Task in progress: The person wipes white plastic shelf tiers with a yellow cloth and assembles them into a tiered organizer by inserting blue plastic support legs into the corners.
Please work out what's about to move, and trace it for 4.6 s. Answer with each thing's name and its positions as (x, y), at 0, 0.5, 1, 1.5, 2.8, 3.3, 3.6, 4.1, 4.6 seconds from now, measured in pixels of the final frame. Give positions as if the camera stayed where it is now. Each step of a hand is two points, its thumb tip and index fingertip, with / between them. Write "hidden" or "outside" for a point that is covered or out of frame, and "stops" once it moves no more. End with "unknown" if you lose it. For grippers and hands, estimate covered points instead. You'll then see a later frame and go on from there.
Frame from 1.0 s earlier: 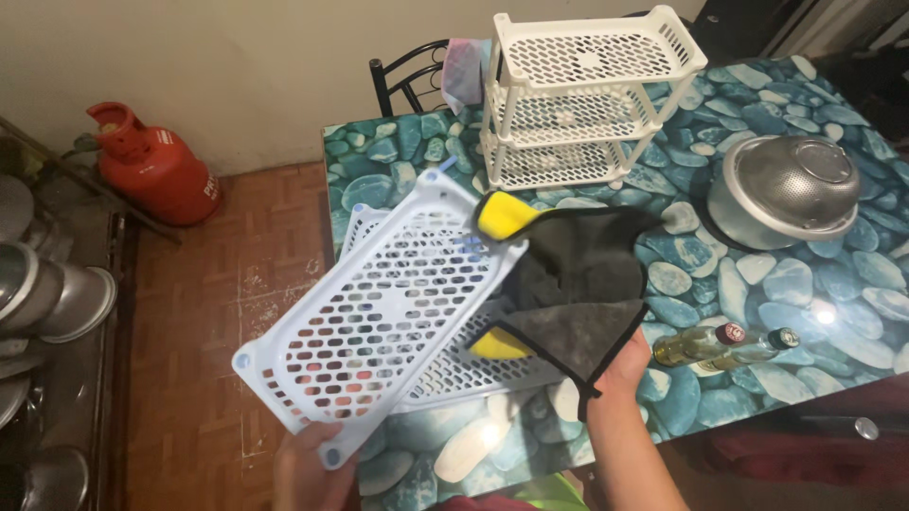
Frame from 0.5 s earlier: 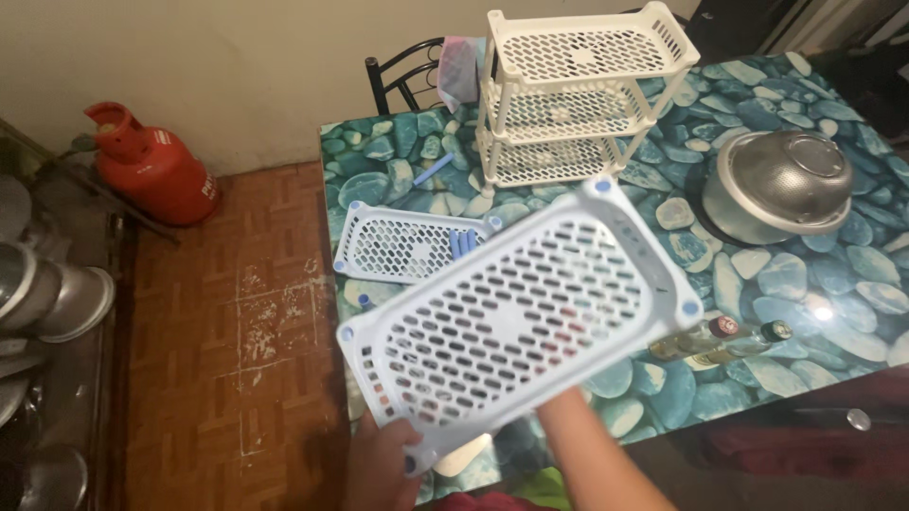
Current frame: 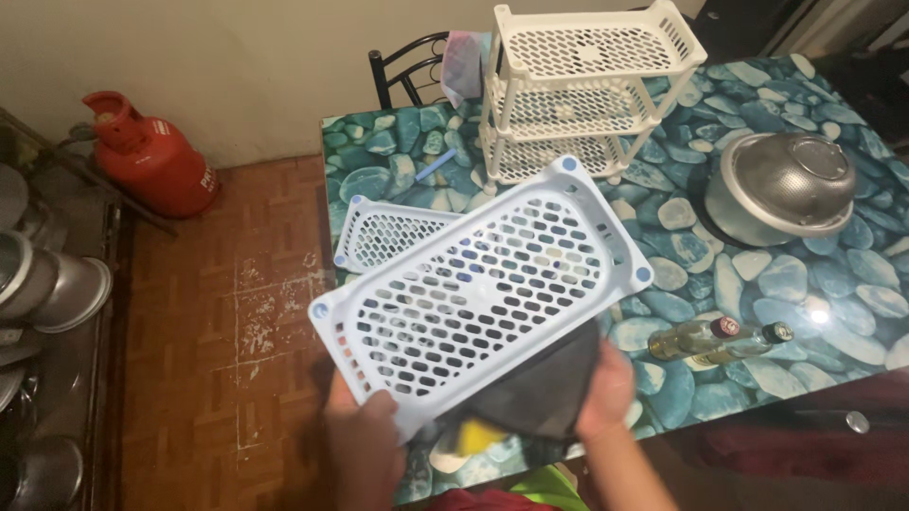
pale blue perforated shelf tier: (481, 295) (445, 289) (468, 324) (471, 328) (470, 331) (477, 326) stops
dark grey and yellow cloth: (540, 395) (641, 249) (638, 258) stops
blue plastic support leg: (466, 246) (466, 246) (466, 246) (466, 246) (466, 246) (466, 246) (466, 246) (471, 261) (433, 224)
blue plastic support leg: (458, 246) (458, 246) (458, 246) (458, 246) (458, 246) (458, 246) (458, 246) (464, 261) (429, 225)
left hand: (391, 402)/(377, 348) (347, 387)/(345, 325) (376, 356)/(374, 329) (381, 347)/(367, 345) (363, 281)/(366, 285) (449, 244)/(435, 236) (465, 263)/(449, 256) (465, 258)/(444, 253) (436, 221)/(438, 231)
right hand: (605, 334)/(563, 315) (691, 234)/(679, 231) (581, 331)/(572, 328) (579, 338)/(577, 335) (556, 261)/(551, 266) (534, 234)/(535, 228) (497, 257)/(493, 253) (466, 246)/(476, 227) (451, 188)/(451, 182)

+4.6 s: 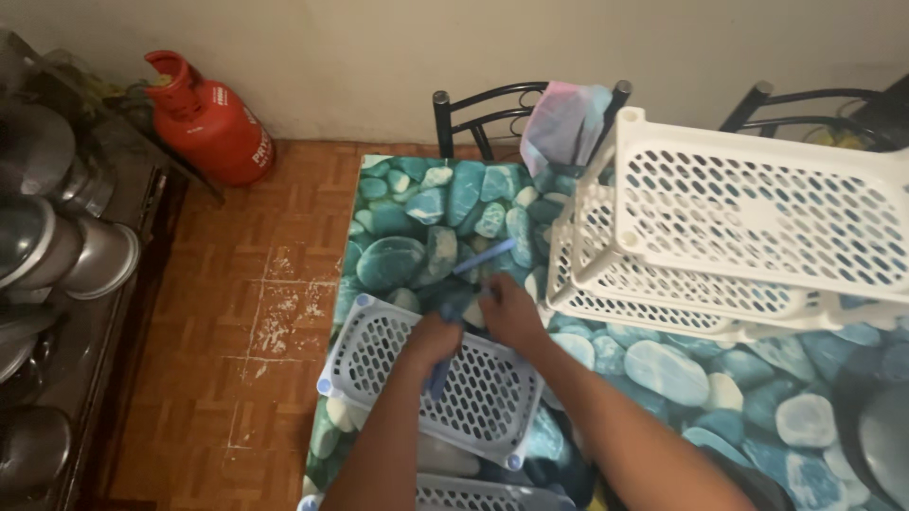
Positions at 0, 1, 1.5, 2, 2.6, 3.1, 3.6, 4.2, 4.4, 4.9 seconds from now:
blue plastic support leg: (484, 255) (536, 428) outside outside outside outside outside outside outside outside
blue plastic support leg: (494, 428) (489, 453) outside outside outside outside stops
blue plastic support leg: (443, 362) (371, 438) outside outside outside outside stops
blue plastic support leg: (435, 373) (308, 480) outside outside outside outside outside outside outside outside
left hand: (457, 332)/(457, 341) (380, 378)/(394, 355) outside/(291, 464) (264, 497)/(268, 457) outside/(290, 498) outside outside outside outside outside
right hand: (484, 302)/(488, 288) (488, 387)/(489, 379) outside outside outside outside outside outside outside outside

